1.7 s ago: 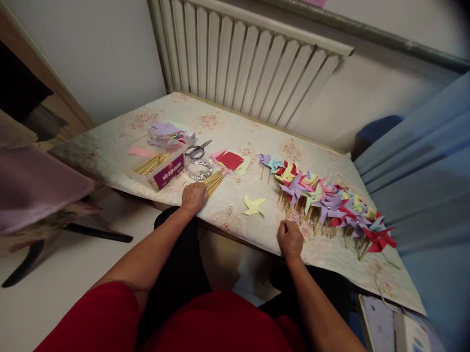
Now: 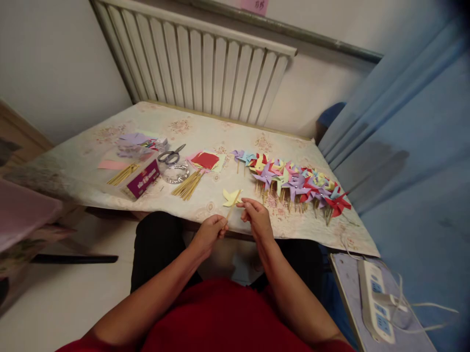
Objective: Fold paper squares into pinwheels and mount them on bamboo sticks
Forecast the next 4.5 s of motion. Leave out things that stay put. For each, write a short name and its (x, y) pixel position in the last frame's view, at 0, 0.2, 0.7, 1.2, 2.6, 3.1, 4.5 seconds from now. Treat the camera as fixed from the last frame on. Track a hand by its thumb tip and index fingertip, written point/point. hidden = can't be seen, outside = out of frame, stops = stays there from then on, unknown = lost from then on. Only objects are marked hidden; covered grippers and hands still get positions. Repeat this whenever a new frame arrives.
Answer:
bamboo stick: (231, 210) (236, 216) (237, 226) (239, 225) (242, 229) (243, 228) (246, 222)
left hand: (229, 220)/(226, 225) (233, 228)/(230, 234) (239, 240)/(234, 242) (239, 240)/(236, 243) (240, 245)/(236, 246) (240, 246)/(237, 247) (239, 239)/(234, 241)
right hand: (245, 204)/(243, 201) (241, 204)/(238, 201) (242, 209)/(238, 209) (243, 211)/(240, 204) (247, 210)/(242, 212) (249, 211)/(242, 213) (247, 215)/(243, 215)

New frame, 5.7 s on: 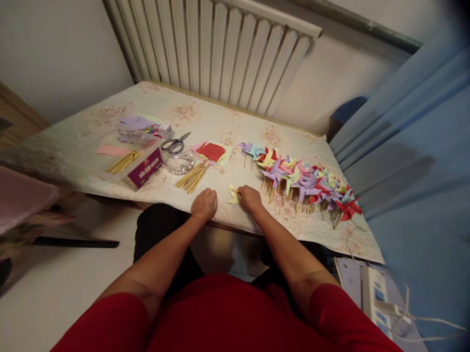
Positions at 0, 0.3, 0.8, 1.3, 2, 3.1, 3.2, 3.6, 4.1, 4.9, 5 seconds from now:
yellow paper pinwheel: (234, 195) (235, 192) (237, 206) (236, 219) (236, 214) (227, 169) (227, 168) (225, 169) stops
bamboo stick: (242, 194) (243, 191) (243, 198) (239, 208) (253, 199) stops
left hand: (215, 197)/(214, 199) (215, 197)/(215, 199) (227, 206)/(230, 191) (233, 214)/(231, 212) (231, 212)/(228, 212) (232, 174)/(234, 172) stops
right hand: (238, 193)/(238, 194) (240, 190)/(239, 194) (239, 204)/(239, 206) (232, 216)/(236, 217) (246, 200)/(246, 206) (253, 203)/(252, 198) stops

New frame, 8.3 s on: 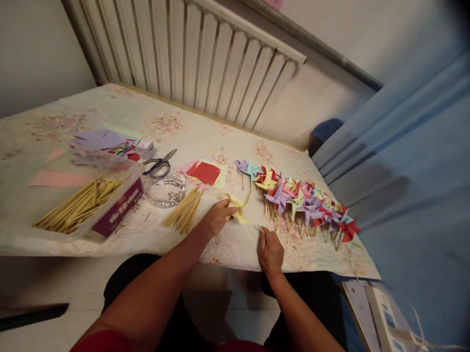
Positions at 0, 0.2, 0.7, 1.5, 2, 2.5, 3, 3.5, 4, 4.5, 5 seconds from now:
bamboo stick: (262, 231) (262, 231) (262, 231) (262, 230) (263, 230) (263, 230) (262, 230) (262, 230) (262, 229) (270, 227) (272, 234)
right hand: (263, 234)/(261, 227) (263, 234)/(261, 227) (263, 234)/(261, 227) (263, 234)/(261, 227) (264, 234)/(262, 227) (263, 234)/(261, 227) (263, 234)/(262, 227) (263, 234)/(262, 227) (264, 231)/(260, 227) (267, 221)/(265, 218) (270, 221)/(268, 217)

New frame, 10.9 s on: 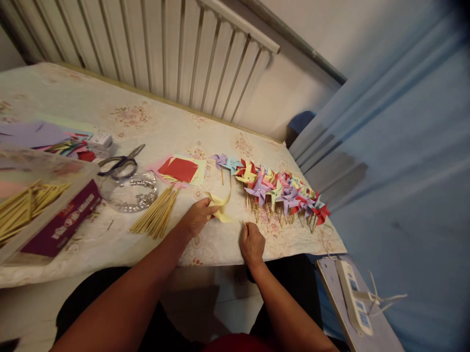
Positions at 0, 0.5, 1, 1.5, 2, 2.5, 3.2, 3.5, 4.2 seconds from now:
yellow paper pinwheel: (220, 206) (220, 206) (221, 206) (221, 206) (221, 206) (225, 218) (210, 215) stops
bamboo stick: (245, 225) (245, 225) (246, 225) (245, 225) (245, 225) (242, 212) (229, 227) (226, 228) (223, 229)
left hand: (221, 207)/(220, 205) (222, 208)/(220, 205) (222, 208)/(219, 205) (221, 208)/(220, 205) (222, 207)/(222, 203) (225, 219)/(225, 213) (212, 212)/(208, 215) stops
right hand: (246, 225)/(244, 227) (246, 225)/(244, 226) (246, 225)/(243, 227) (246, 225)/(244, 226) (246, 225)/(243, 226) (241, 214)/(237, 208) (224, 219)/(225, 215) (221, 220)/(222, 216) (218, 220)/(218, 216)

